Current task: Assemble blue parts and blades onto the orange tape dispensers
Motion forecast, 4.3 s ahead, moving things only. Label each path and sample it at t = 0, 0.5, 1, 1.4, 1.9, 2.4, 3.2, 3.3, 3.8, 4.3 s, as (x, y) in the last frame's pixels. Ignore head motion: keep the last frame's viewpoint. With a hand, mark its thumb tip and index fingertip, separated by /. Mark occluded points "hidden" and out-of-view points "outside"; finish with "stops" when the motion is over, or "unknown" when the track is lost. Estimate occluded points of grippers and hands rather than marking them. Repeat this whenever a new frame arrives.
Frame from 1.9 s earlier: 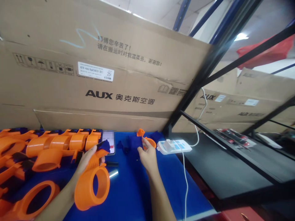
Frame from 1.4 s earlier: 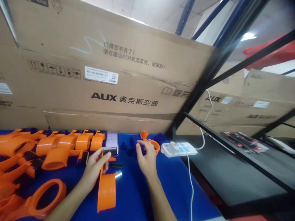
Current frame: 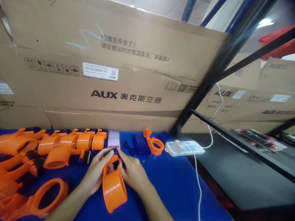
orange tape dispenser: (113, 183) (112, 187) (108, 193) (106, 183) (106, 188) (107, 181) (102, 180) (102, 182) (106, 192) (85, 178)
small blue side cap: (116, 152) (117, 154) (117, 156) (131, 150) (126, 147) hidden hidden hidden hidden hidden
black blade holder: (109, 153) (109, 155) (109, 156) (109, 152) (109, 154) (122, 150) (113, 159) (115, 158) (114, 159) (112, 161)
thin metal blade: hidden hidden hidden hidden hidden (103, 147) (100, 145) (101, 146) (116, 155) (120, 167)
left hand: (114, 151)/(115, 150) (116, 154)/(116, 154) (115, 153)/(116, 156) (110, 149)/(111, 149) (114, 152)/(114, 151) (106, 146)/(109, 147) (101, 145)/(104, 146) (104, 146)/(106, 148) (117, 156)/(117, 156) (85, 140)/(89, 141)
right hand: (121, 162)/(116, 147) (120, 166)/(116, 148) (118, 163)/(115, 151) (132, 149)/(132, 157) (127, 149)/(125, 150) (125, 152)/(123, 147) (118, 162)/(117, 155) (120, 158)/(118, 154) (119, 156)/(121, 158) (126, 161)/(127, 163)

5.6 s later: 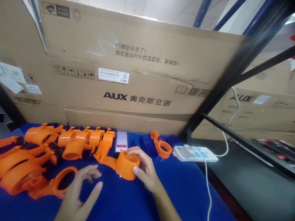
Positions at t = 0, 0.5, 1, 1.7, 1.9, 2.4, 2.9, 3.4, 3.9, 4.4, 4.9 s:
orange tape dispenser: (119, 161) (100, 181) (88, 160) stops
orange tape dispenser: (77, 149) (77, 151) (95, 157) (130, 170) (129, 176) (120, 177) (119, 179) (115, 180) (111, 174) (113, 177) (118, 179)
blue plastic flap: hidden hidden hidden hidden hidden (121, 161) (120, 162) (120, 161) (147, 143) stops
small blue side cap: hidden hidden hidden hidden (136, 147) (126, 147) (126, 148) (123, 147) (120, 146) (124, 149) (127, 150)
black blade holder: hidden (97, 152) (111, 149) (135, 143) (129, 147) (119, 148) (120, 148) (116, 147) (113, 144) (117, 147) (120, 150)
left hand: (98, 178)/(96, 162) (76, 151)/(78, 141) unknown
right hand: (133, 167)/(128, 153) (109, 194)/(106, 166) (103, 197)/(101, 164) (135, 147)/(134, 148) (131, 151)/(133, 156) (125, 155)/(126, 160) (126, 156)/(127, 164) (125, 156)/(125, 163) (151, 150)/(154, 137) (151, 146)/(151, 139) (125, 159)/(125, 146)

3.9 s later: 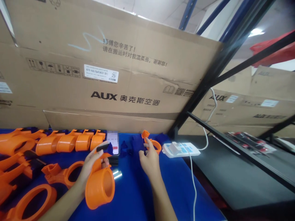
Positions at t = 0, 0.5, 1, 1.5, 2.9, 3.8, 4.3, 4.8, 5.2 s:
orange tape dispenser: (100, 181) (102, 184) (108, 186) (110, 186) (111, 190) (106, 191) (108, 193) (92, 175) (104, 184)
small blue side cap: (110, 149) (114, 151) (117, 152) (118, 156) (116, 158) (131, 151) (125, 145) hidden hidden
black blade holder: (103, 147) (107, 150) (110, 153) (111, 156) (108, 157) (108, 156) (110, 159) (116, 159) (112, 160)
left hand: (104, 149)/(107, 144) (109, 152)/(110, 145) (113, 156)/(113, 148) (113, 155)/(113, 153) (114, 157)/(114, 158) (114, 155)/(115, 153) (116, 158)/(117, 154) (91, 142)/(94, 140) (107, 148)/(110, 146)
right hand: (142, 150)/(144, 137) (142, 146)/(142, 139) (115, 162)/(115, 148) (118, 163)/(116, 147) (118, 166)/(115, 152) (133, 150)/(131, 151) (115, 165)/(113, 155) (123, 160)/(122, 158) (121, 156)/(118, 155)

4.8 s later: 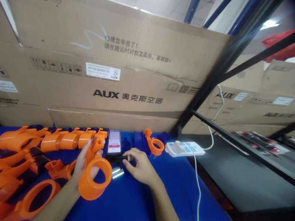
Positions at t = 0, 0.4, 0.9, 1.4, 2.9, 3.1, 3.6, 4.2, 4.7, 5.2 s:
orange tape dispenser: (94, 172) (107, 182) (110, 187) (95, 178) (170, 178) (173, 185) (173, 175) stops
orange tape dispenser: (100, 135) (100, 135) (100, 135) (100, 135) (100, 135) (100, 135) (90, 142) (107, 161) (106, 171) (107, 176)
small blue side cap: hidden hidden hidden hidden hidden hidden hidden hidden (124, 143) (118, 146)
black blade holder: hidden hidden hidden hidden hidden hidden hidden (127, 137) (118, 142) (110, 146)
thin metal blade: hidden (108, 146) (116, 152) (116, 171) (115, 172) (115, 172) (115, 172) hidden hidden hidden
left hand: (93, 140)/(96, 138) (108, 146)/(112, 144) (117, 152)/(116, 148) (98, 141)/(102, 139) (105, 149)/(101, 132) (104, 149)/(101, 135) (101, 143)/(98, 139) (115, 177)/(113, 164) (112, 149)/(112, 141) (109, 146)/(112, 145)
right hand: (125, 158)/(124, 156) (123, 154)/(120, 153) (127, 151)/(126, 153) (123, 171)/(121, 172) (166, 183)/(173, 176) (168, 196)/(174, 187) (170, 188)/(170, 179) (121, 139)/(125, 129) (116, 150)/(118, 140) (115, 153)/(117, 160)

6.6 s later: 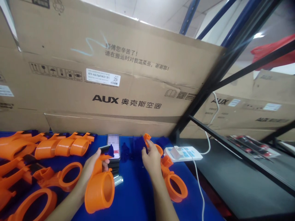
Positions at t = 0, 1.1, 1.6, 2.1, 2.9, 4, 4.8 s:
orange tape dispenser: hidden (110, 189) (106, 188) (109, 190) (107, 190) (103, 189) (104, 194)
small blue side cap: hidden (117, 155) (114, 153) (115, 155) (126, 151) (125, 145) hidden
black blade holder: hidden (110, 156) (109, 154) (107, 157) (108, 158) (117, 153) (112, 168)
thin metal blade: hidden hidden hidden hidden hidden (105, 152) (111, 155)
right hand: (144, 147)/(145, 138) (117, 163)/(115, 149) (117, 163)/(114, 148) (117, 167)/(115, 150) (126, 152)/(124, 160) (121, 156)/(118, 149) (119, 158)/(116, 153)

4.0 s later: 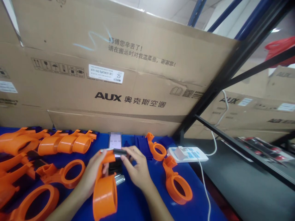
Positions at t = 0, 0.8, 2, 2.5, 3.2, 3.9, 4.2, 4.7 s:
orange tape dispenser: (105, 189) (106, 194) hidden (121, 156) (106, 155) (85, 150) stops
orange tape dispenser: (82, 144) (82, 144) (82, 144) (82, 144) (81, 139) (66, 148) (105, 164) (117, 177)
black blade holder: (120, 152) (114, 168) (114, 168) (114, 168) hidden hidden hidden hidden
thin metal blade: (107, 151) (113, 154) (120, 177) (118, 180) hidden hidden hidden hidden
left hand: (106, 149)/(106, 165) (112, 155)/(112, 164) unknown
right hand: (124, 155)/(121, 148) (121, 157)/(118, 152) (118, 172)/(116, 166) (126, 160)/(127, 149) (102, 166)/(109, 159) (95, 150)/(94, 140) (117, 142)/(114, 136) (122, 154)/(123, 157)

